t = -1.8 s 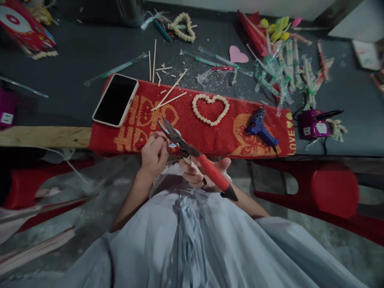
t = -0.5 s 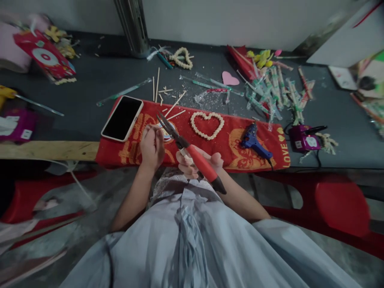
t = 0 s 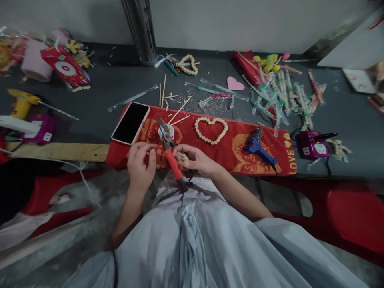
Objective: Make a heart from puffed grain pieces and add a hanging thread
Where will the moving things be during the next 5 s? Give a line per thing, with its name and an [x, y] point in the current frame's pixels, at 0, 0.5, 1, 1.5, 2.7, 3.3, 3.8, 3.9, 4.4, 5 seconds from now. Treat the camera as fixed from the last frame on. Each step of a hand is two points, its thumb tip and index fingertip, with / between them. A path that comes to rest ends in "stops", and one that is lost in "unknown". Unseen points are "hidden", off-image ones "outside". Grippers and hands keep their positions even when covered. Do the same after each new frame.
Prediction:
red-handled pruning shears: [170, 154] [170, 159] [182, 161] [186, 157] [186, 145] [185, 144] stops
left hand: [155, 150]/[157, 147] [172, 164]/[168, 162] [171, 152]/[169, 160] [166, 137]/[164, 139] stops
right hand: [180, 165]/[174, 157] [170, 174]/[173, 167] [181, 181]/[182, 175] [186, 180]/[187, 172] [194, 163]/[192, 160] [192, 163]/[190, 161] [193, 166]/[190, 161] [194, 166]/[191, 161] [194, 162]/[191, 161] [188, 165]/[185, 159]

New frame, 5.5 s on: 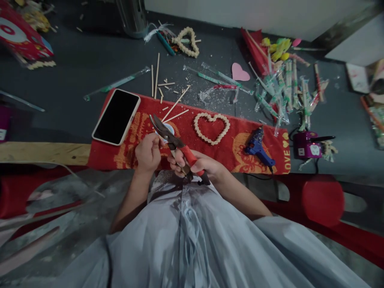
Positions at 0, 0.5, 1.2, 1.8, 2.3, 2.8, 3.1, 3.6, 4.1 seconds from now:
red-handled pruning shears: [180, 148] [179, 146] [186, 159] [196, 167] [197, 173] [188, 170] [174, 171] [172, 166] [177, 167]
left hand: [157, 139]/[159, 142] [157, 138]/[159, 143] [148, 134]/[152, 135] [166, 140]/[162, 143] [161, 134]/[163, 139] [146, 142]/[143, 132] [166, 176]/[162, 188] [195, 186]/[180, 194] [193, 185]/[177, 194]
right hand: [191, 173]/[184, 165] [183, 164]/[183, 164] [193, 181]/[191, 176] [205, 196]/[200, 183] [203, 199]/[202, 191] [197, 188]/[197, 188] [181, 190]/[181, 189] [169, 178]/[180, 184] [180, 178]/[181, 176]

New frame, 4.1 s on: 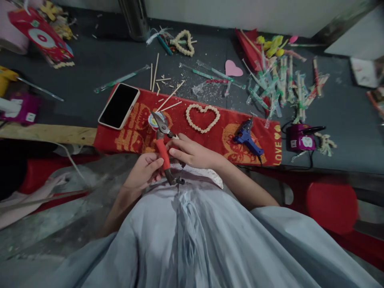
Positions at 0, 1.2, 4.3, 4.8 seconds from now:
red-handled pruning shears: [163, 144] [195, 160] [85, 68] [85, 68]
left hand: [173, 157]/[164, 169] [149, 114]/[154, 115] [53, 76]/[46, 74] unknown
right hand: [164, 152]/[169, 155] [208, 180]/[193, 175] [187, 100]/[197, 114] [190, 106]/[199, 117]

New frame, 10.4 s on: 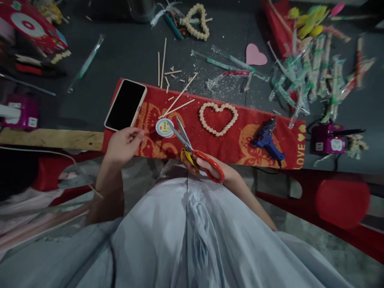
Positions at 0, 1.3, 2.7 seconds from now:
red and yellow scissors: hidden [186, 146] [203, 134]
spool of red thread: [165, 128] [165, 128] [179, 120]
left hand: [144, 132]/[144, 134] [139, 130]/[139, 134] [118, 106]/[118, 113]

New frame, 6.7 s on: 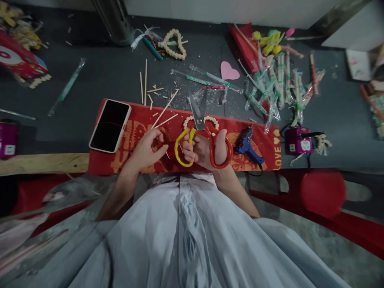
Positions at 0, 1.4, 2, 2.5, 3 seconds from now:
red and yellow scissors: [201, 133] [219, 132] [222, 137] [232, 140] [239, 142]
spool of red thread: [157, 145] [112, 68] stops
left hand: [167, 146]/[160, 143] [154, 81]/[147, 121] [190, 102]/[168, 136] [197, 139]/[174, 147] [193, 136]/[180, 148]
right hand: [212, 117]/[183, 137] [240, 140]/[199, 142] [242, 149]/[198, 143] unknown

